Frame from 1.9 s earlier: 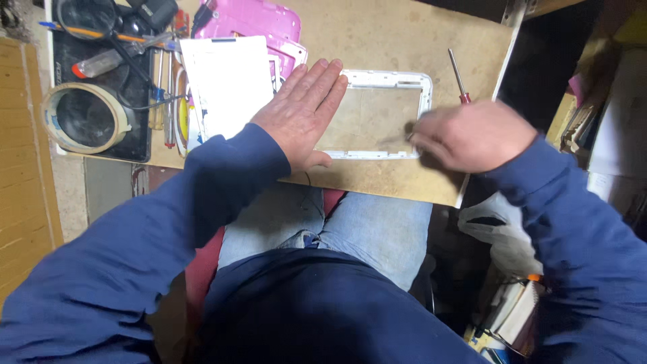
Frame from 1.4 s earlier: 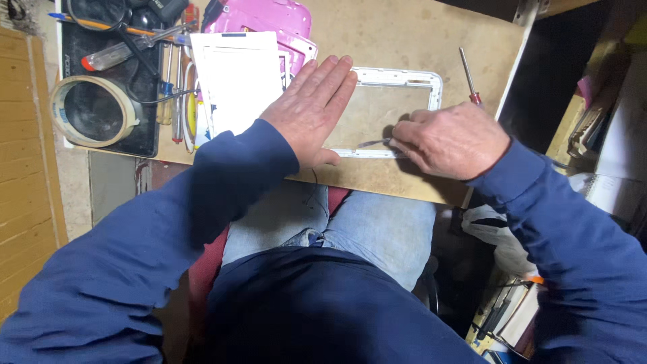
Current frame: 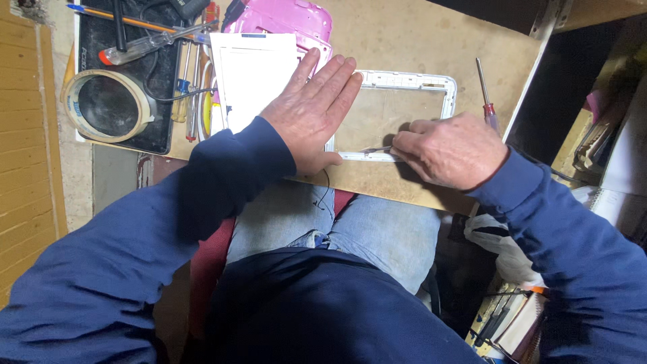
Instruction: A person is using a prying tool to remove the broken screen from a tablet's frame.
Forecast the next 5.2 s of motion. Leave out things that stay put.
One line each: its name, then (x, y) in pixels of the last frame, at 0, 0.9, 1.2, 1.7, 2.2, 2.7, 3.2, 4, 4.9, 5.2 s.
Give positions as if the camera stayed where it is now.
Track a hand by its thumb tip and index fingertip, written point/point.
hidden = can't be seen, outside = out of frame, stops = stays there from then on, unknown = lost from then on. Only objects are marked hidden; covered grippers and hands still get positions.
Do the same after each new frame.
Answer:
thin metal prying tool: (390, 149) (376, 147) (374, 146) (372, 153) (390, 143) (377, 147) (368, 150) (371, 151) (365, 149) (365, 152)
left hand: (342, 162)/(359, 77) (340, 163)/(356, 80) (340, 162)/(356, 80) (341, 164)/(357, 81) (338, 165)/(357, 81) (338, 165)/(356, 80) (339, 165)/(355, 81) (340, 166)/(356, 82) (337, 166)/(357, 85) (327, 165)/(360, 87)
right hand: (394, 154)/(402, 146) (386, 153)/(384, 141) (374, 158)/(379, 144) (376, 156)/(377, 147) (395, 150)/(408, 145) (383, 154)/(386, 142) (377, 155)/(381, 148) (375, 157)/(382, 149) (371, 160)/(379, 158) (367, 155)/(383, 159)

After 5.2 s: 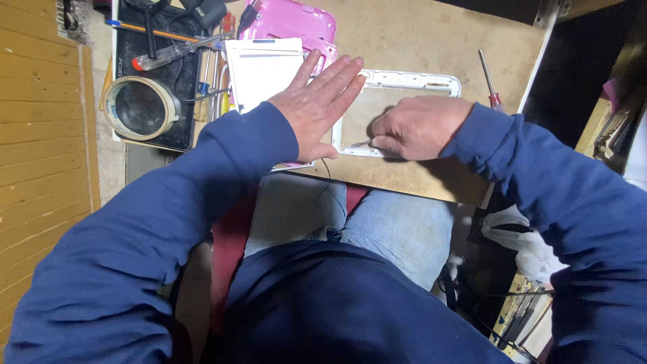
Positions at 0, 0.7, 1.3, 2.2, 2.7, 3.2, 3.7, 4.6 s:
thin metal prying tool: (370, 143) (375, 140) (369, 142) (369, 143) (366, 143) (361, 142) (359, 145) (358, 151)
left hand: (335, 158)/(363, 80) (333, 157)/(361, 79) (334, 155)/(360, 80) (334, 156)/(362, 81) (331, 157)/(359, 80) (333, 155)/(360, 80) (333, 153)/(362, 79) (340, 169)/(355, 98)
right hand: (372, 145)/(388, 150) (378, 150)/(390, 136) (373, 149)/(391, 144) (374, 151)/(383, 143) (376, 152)/(385, 143) (374, 152)/(374, 140) (365, 147)/(377, 141) (362, 155)/(370, 149)

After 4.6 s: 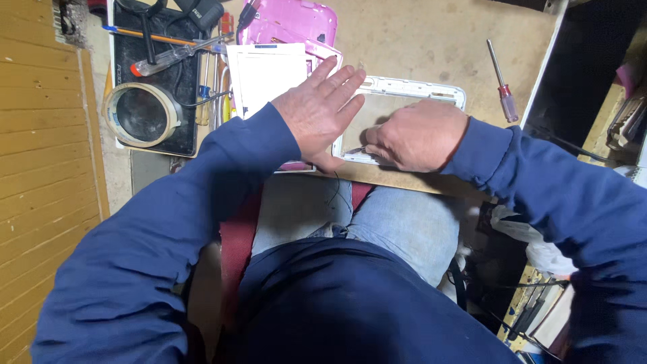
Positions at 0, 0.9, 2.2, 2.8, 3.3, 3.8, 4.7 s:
thin metal prying tool: (364, 150) (366, 152) (366, 154) (373, 153) (370, 164) (375, 178) (436, 64)
right hand: (368, 154)/(376, 147) (365, 157)/(383, 154) (367, 155)/(379, 155) (378, 153)/(397, 152) (391, 175)/(390, 180) (391, 196)/(390, 178) (467, 71)/(458, 76)

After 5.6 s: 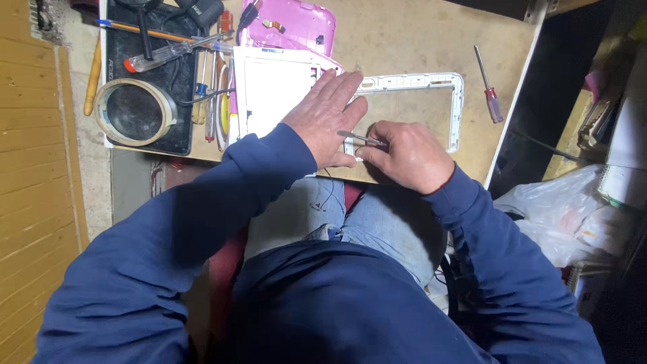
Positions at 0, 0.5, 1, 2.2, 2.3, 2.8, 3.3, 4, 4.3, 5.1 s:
thin metal prying tool: (376, 143) (398, 122) (396, 154) (384, 163) (381, 162) (377, 153) (365, 164) (379, 164) (379, 166) (370, 171)
left hand: (351, 164)/(363, 108) (351, 168)/(368, 89) (373, 177)/(376, 88) (355, 174)/(372, 90) (356, 175)/(370, 91) (347, 170)/(366, 95) (344, 168)/(366, 97) (348, 169)/(367, 97) (348, 168)/(365, 92) (345, 173)/(368, 95)
right hand: (359, 153)/(375, 149) (398, 138)/(403, 140) (402, 160)/(406, 149) (404, 172)/(405, 171) (402, 173)/(404, 170) (388, 154)/(399, 149) (389, 153)/(399, 155) (384, 163)/(381, 155) (379, 171)/(402, 176) (372, 174)/(390, 185)

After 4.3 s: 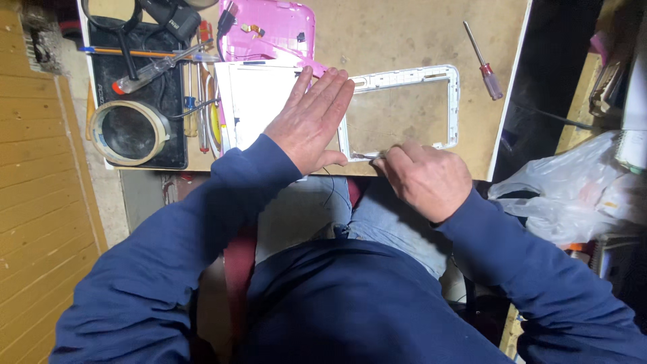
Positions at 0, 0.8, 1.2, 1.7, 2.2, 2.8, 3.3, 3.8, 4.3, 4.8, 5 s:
white tablet frame with clear screen: (398, 112) (399, 113) (401, 112) (409, 110) (406, 113) (408, 109) (407, 111) (418, 111) stops
thin metal prying tool: (375, 159) (368, 165) (364, 163) (392, 169) (410, 169) (421, 163) (430, 165) (426, 169) (423, 171) (417, 171) (416, 172)
left hand: (345, 164)/(352, 85) (343, 169)/(356, 88) (343, 163)/(359, 86) (362, 174)/(362, 89) (386, 114)/(405, 76) (396, 103)/(401, 64) (400, 95)/(410, 58) (405, 103)/(413, 59) (400, 101)/(417, 63) stops
right hand: (376, 164)/(400, 167) (370, 167)/(389, 177) (368, 168)/(384, 179) (399, 170)/(413, 177) (416, 170)/(437, 171) (431, 161)/(445, 160) (440, 162)/(455, 157) (432, 166)/(458, 167) (428, 167)/(450, 172) (425, 172)/(443, 174) (424, 173)/(440, 176)

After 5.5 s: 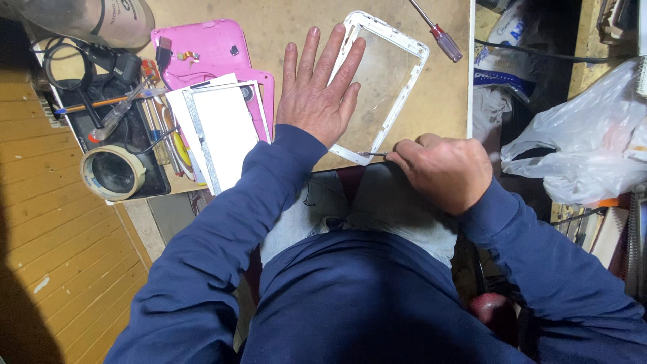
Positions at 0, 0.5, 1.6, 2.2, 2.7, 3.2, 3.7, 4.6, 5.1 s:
thin metal prying tool: (384, 155) (382, 153) (378, 144) (376, 151) (374, 152) (372, 151) (370, 149) (358, 138) (358, 138)
right hand: (388, 155)/(412, 159) (386, 155)/(410, 160) (390, 143)/(402, 140) (380, 150)/(405, 154) (376, 153)/(399, 156) (373, 155)/(397, 155) (371, 156)/(396, 154) (362, 135)/(389, 131) (365, 137)/(387, 133)

